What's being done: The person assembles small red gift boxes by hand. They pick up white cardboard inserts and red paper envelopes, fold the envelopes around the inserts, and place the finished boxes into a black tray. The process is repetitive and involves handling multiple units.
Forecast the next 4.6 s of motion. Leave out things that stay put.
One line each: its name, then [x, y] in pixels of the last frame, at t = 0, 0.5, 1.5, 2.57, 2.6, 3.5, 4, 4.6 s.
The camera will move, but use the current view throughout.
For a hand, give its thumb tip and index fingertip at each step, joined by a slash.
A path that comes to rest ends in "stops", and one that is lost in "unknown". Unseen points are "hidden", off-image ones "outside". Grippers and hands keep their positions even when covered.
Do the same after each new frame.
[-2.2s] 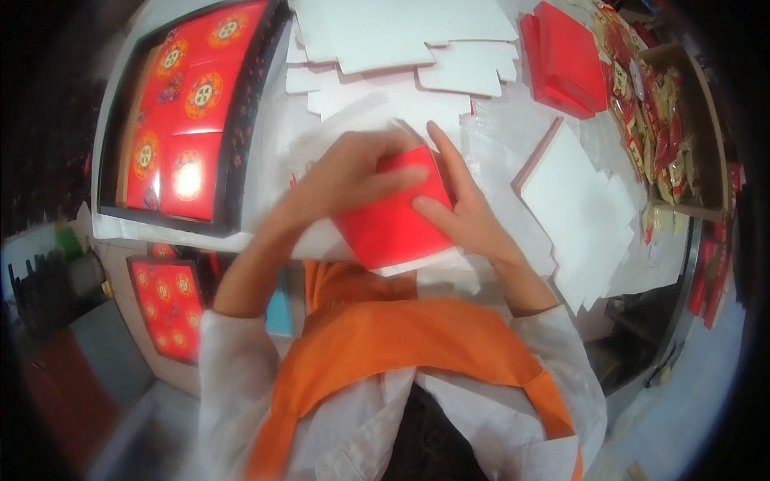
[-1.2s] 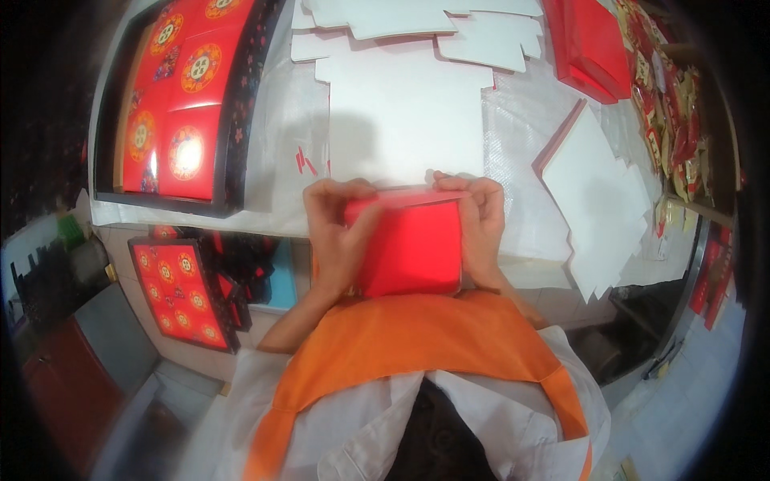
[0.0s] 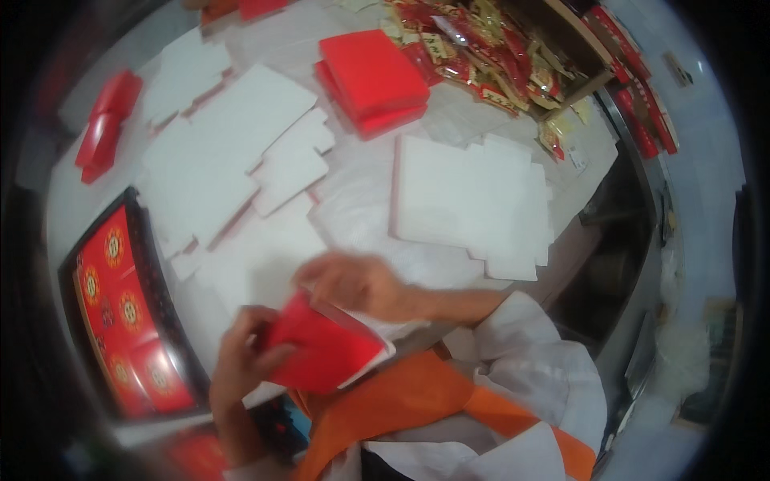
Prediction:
small square red gift box: [322, 345] [250, 301] [280, 301] [337, 377] stops
red and gold snack packet: hidden [504, 62] [285, 215] [316, 351] [315, 352] hidden hidden hidden
left hand: [283, 346]/[264, 315] [215, 319]/[199, 306] [263, 331]/[225, 316] [306, 380]/[296, 362] [305, 380]/[296, 364] [298, 363]/[295, 359] stops
right hand: [331, 283]/[327, 279] [499, 70]/[512, 51] [298, 222]/[298, 198] [340, 331]/[332, 331] [342, 331]/[335, 333] [339, 328]/[335, 328] stops

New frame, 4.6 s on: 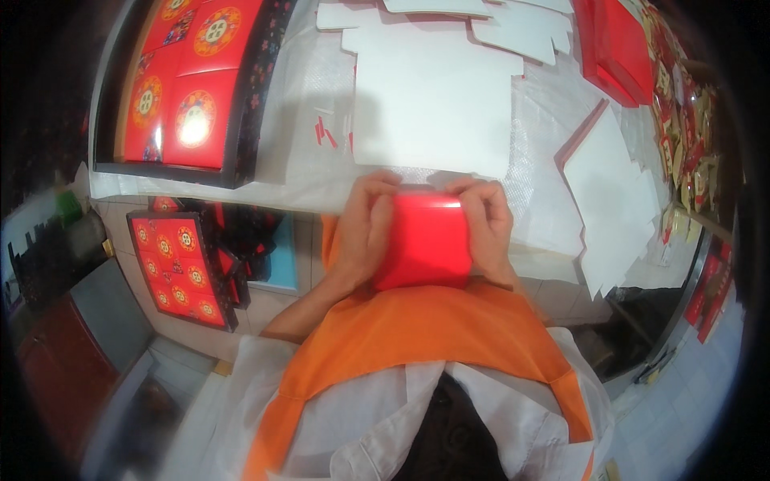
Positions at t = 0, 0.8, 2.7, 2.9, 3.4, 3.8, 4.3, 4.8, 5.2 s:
small square red gift box: [423, 240] [434, 189] [126, 40] [126, 43] [133, 48] [130, 50] [123, 64] [141, 53] [147, 17]
left hand: [386, 196]/[392, 190] [386, 227]/[424, 185] [141, 59]/[124, 39] [143, 62]/[126, 40] [121, 69]/[111, 86] [118, 65]/[123, 69] [115, 75]/[121, 76] [132, 70]/[136, 83] [150, 43]/[143, 43]
right hand: [465, 196]/[464, 197] [508, 99]/[495, 108] [385, 57]/[376, 57] [385, 57]/[377, 57] [380, 53]/[372, 55] [372, 57]/[369, 56] [379, 56]/[373, 57] [382, 51]/[375, 53] [375, 57]/[370, 58]

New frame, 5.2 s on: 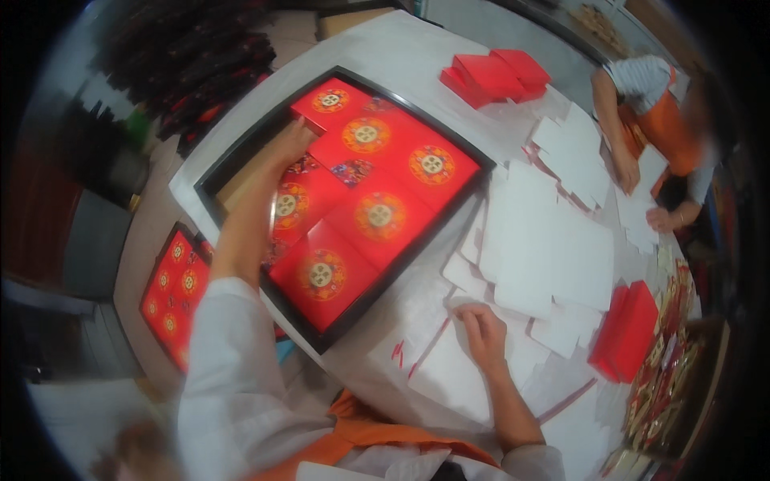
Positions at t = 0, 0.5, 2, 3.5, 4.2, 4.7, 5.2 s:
long red carton with white inside: [577, 435] [577, 435] [577, 435] [577, 435] [568, 462] [497, 388] [493, 374]
stack of flat white carton blanks: [580, 439] [580, 439] [580, 439] [580, 439] [570, 469] [497, 392] [494, 382]
left hand: [315, 129]/[308, 118] [331, 119]/[320, 101] [437, 344]/[447, 315] [498, 334]/[494, 337] [541, 422]/[547, 406] [422, 340]/[420, 302] [431, 324]/[429, 290]
right hand: [467, 315]/[463, 312] [476, 315]/[472, 308] [496, 384]/[512, 373] [549, 469]/[564, 465] outside outside [542, 408]/[552, 398]

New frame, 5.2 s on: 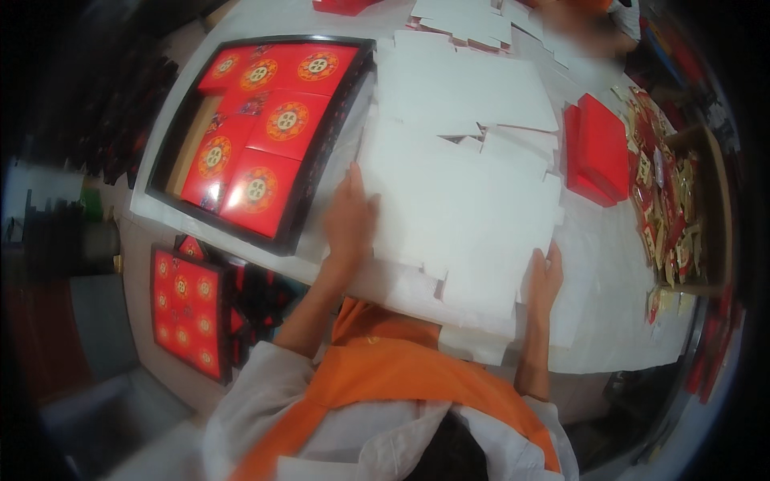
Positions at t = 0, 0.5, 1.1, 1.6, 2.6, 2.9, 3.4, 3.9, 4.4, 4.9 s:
long red carton with white inside: [457, 222] [463, 221] [511, 231] [496, 261] [494, 289] [487, 292] [488, 298] [491, 303] [530, 193] [487, 166]
stack of flat white carton blanks: [460, 227] [463, 226] [493, 201] stops
left hand: [374, 198]/[352, 165] [359, 187]/[357, 185] [389, 215]/[412, 177] [461, 243]/[485, 174] [482, 260]/[479, 245] [482, 262]/[477, 248] [481, 264]/[477, 254] [485, 266]/[485, 254] [516, 235]/[534, 206] [494, 229]/[480, 202]
right hand: [540, 252]/[547, 240] [541, 256]/[546, 245] [576, 259]/[577, 239] [535, 256]/[531, 229] [523, 251]/[507, 229] [515, 255]/[498, 232] [511, 266]/[501, 236] [506, 285]/[501, 243] [544, 232]/[540, 204] [522, 232]/[513, 197]

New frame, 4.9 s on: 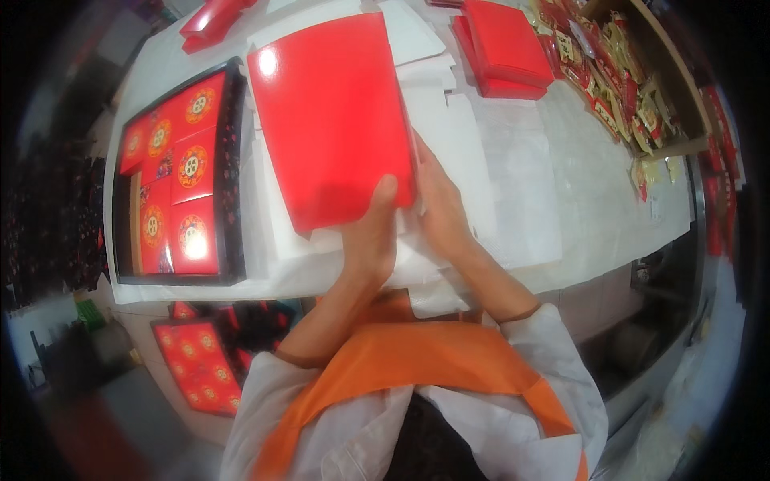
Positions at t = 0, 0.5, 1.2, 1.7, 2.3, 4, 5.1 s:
long red carton with white inside: [333, 120] [334, 124] [337, 121] [342, 122] [405, 250] [388, 271] [317, 166]
left hand: [389, 176]/[375, 155] [396, 185]/[375, 158] [390, 193]/[387, 171] [392, 194]/[382, 168] [326, 282]/[333, 270] [343, 221]/[344, 228] [265, 195]/[254, 175]
right hand: [421, 165]/[406, 133] [422, 164]/[411, 136] [408, 195]/[415, 147] [420, 184]/[428, 131] [446, 214]/[461, 163] [427, 207]/[422, 216] [592, 117]/[599, 109]

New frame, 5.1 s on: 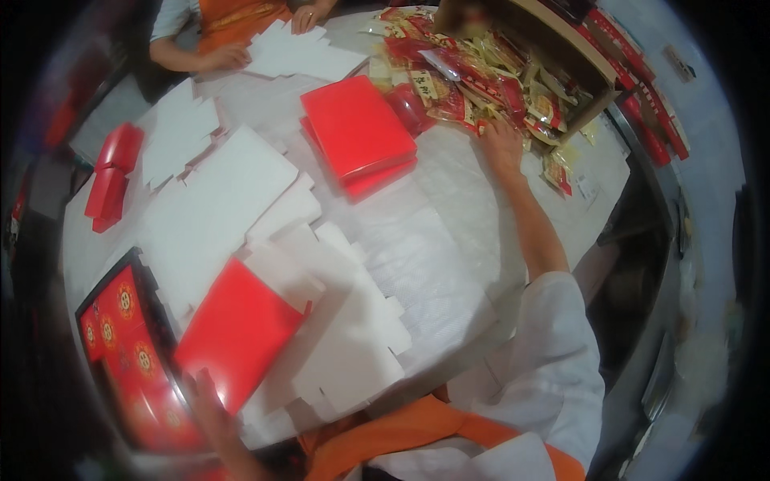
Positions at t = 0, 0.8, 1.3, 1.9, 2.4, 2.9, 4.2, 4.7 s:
long red carton with white inside: [238, 334] [262, 332] [269, 334] [268, 334] [267, 332] [337, 391] [322, 419] [323, 417]
pale gold snack packet: [496, 125] [513, 142] [346, 214] [303, 244] hidden hidden hidden hidden
left hand: [209, 379]/[194, 360] [228, 368]/[202, 352] [239, 373]/[213, 351] [246, 374]/[219, 354] [251, 372]/[224, 352] [322, 425]/[300, 395] [275, 389]/[274, 381] [275, 392]/[276, 390]
right hand: [484, 139]/[488, 127] [527, 136]/[526, 128] [399, 191]/[399, 181] [333, 244]/[330, 223] [327, 268]/[319, 264] [338, 348]/[325, 333] [323, 366]/[316, 365] [325, 369]/[322, 372]

